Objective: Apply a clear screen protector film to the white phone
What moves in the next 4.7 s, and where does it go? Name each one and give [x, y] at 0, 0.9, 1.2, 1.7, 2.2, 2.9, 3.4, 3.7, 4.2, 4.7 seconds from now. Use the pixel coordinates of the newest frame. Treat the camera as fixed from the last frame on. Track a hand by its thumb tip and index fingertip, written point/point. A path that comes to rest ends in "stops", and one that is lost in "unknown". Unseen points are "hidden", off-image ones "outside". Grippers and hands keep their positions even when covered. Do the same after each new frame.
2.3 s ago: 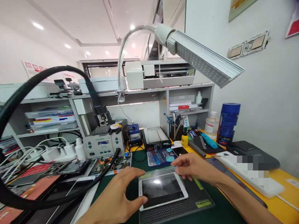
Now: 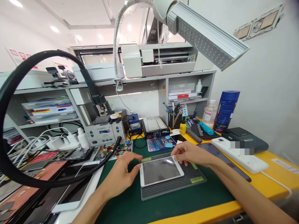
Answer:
left hand: [140, 164]/[144, 159] [142, 169]/[144, 162] [141, 169]/[144, 163] [141, 169]/[144, 162] [144, 175]/[144, 163] [145, 176]/[145, 163] [146, 175]/[146, 168] stops

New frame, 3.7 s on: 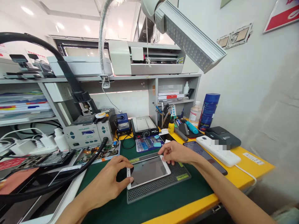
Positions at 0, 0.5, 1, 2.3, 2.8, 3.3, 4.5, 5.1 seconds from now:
left hand: [133, 176]/[134, 169] [133, 176]/[134, 169] [134, 175]/[134, 169] [122, 164]/[126, 159] [117, 165]/[123, 161] [116, 166]/[122, 160] [117, 166]/[123, 162] [116, 165]/[122, 159]
right hand: [163, 160]/[159, 157] [164, 161]/[159, 157] [164, 161]/[160, 155] [160, 143]/[164, 156] [150, 149]/[156, 164] [125, 157]/[133, 172] [156, 153]/[160, 169] [126, 167]/[134, 185]

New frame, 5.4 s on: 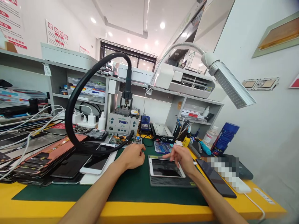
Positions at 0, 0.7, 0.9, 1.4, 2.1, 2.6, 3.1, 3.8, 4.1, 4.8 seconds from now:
white smartphone: [166, 168] [166, 168] [166, 168] [166, 168] [166, 168] [166, 168] [166, 168] [167, 169] [166, 157] [169, 157]
clear screen protector film: [166, 168] [166, 168] [166, 168] [166, 168] [166, 168] [166, 168] [166, 168] [167, 169] [166, 157] [168, 157]
left hand: [141, 154]/[145, 152] [143, 154]/[147, 153] [144, 156]/[147, 154] [146, 158]/[151, 159] [153, 168]/[161, 163] [163, 168]/[164, 162] [159, 163]/[153, 159] [164, 165]/[153, 159] [163, 145]/[159, 151] [171, 149]/[163, 150]
right hand: [174, 145]/[173, 158] [175, 150]/[175, 165] [164, 149]/[166, 164] [166, 141]/[165, 155] [182, 143]/[182, 154] [166, 162]/[166, 153] [172, 163]/[173, 158] [176, 168]/[176, 160] [174, 147]/[173, 150] [172, 151]/[174, 151]

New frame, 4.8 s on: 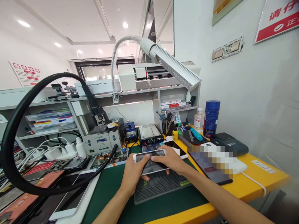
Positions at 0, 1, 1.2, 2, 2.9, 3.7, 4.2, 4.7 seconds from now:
white smartphone: [152, 162] [147, 160] [146, 159] [141, 152] [147, 152] [146, 151] [147, 152] [148, 153]
clear screen protector film: [152, 162] [147, 160] [146, 159] [141, 152] [147, 152] [146, 151] [147, 152] [148, 153]
left hand: [149, 153]/[144, 157] [136, 149]/[136, 159] [136, 148]/[136, 157] [141, 149]/[143, 155] [143, 156]/[145, 157] [142, 155]/[142, 154] stops
right hand: [152, 155]/[157, 153] [151, 166]/[154, 161] [155, 172]/[153, 157] [147, 153]/[147, 156] [150, 151]/[154, 150] [151, 150]/[153, 148] [151, 152]/[156, 147] [158, 142]/[157, 150]

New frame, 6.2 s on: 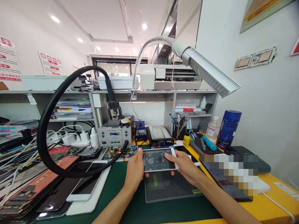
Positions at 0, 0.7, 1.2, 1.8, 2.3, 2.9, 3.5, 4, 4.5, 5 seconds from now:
white smartphone: [158, 160] [159, 158] [159, 155] [161, 154] [160, 155] [162, 152] [162, 151] [165, 152] [162, 159] [161, 162]
clear screen protector film: [158, 160] [159, 158] [159, 155] [161, 154] [160, 155] [162, 152] [162, 151] [165, 152] [162, 159] [161, 162]
left hand: [144, 147]/[146, 163] [152, 151]/[150, 155] [156, 152]/[151, 152] [149, 146]/[154, 154] [153, 150]/[153, 155] [160, 153]/[155, 152] [154, 150]/[153, 152] [148, 146]/[155, 153] [150, 148]/[147, 159] [152, 150]/[150, 158]
right hand: [165, 153]/[165, 158] [165, 152]/[164, 156] [167, 149]/[165, 150] [169, 149]/[168, 152] [168, 150]/[167, 151] [169, 147]/[168, 149] [170, 147]/[168, 148] [172, 146]/[170, 148] [168, 151]/[165, 152] [166, 154]/[162, 153]

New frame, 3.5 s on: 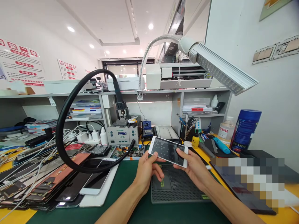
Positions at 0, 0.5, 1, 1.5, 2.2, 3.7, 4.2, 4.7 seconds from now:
white smartphone: [168, 152] [171, 153] [168, 160] [167, 163] [164, 164] [166, 159] [165, 155] [166, 152]
clear screen protector film: [168, 152] [171, 153] [168, 160] [167, 163] [164, 164] [166, 159] [165, 155] [166, 152]
left hand: [160, 151]/[159, 153] [154, 146]/[161, 153] [155, 148]/[153, 159] [158, 150]/[156, 159] [161, 153]/[152, 156] [152, 146]/[153, 159] [163, 155]/[161, 154] [164, 154]/[165, 153]
right hand: [176, 148]/[174, 150] [178, 148]/[177, 149] [174, 152]/[172, 153] [172, 155]/[169, 154] [170, 158]/[167, 156] [173, 152]/[172, 157] [179, 147]/[174, 150] [161, 165]/[165, 160]

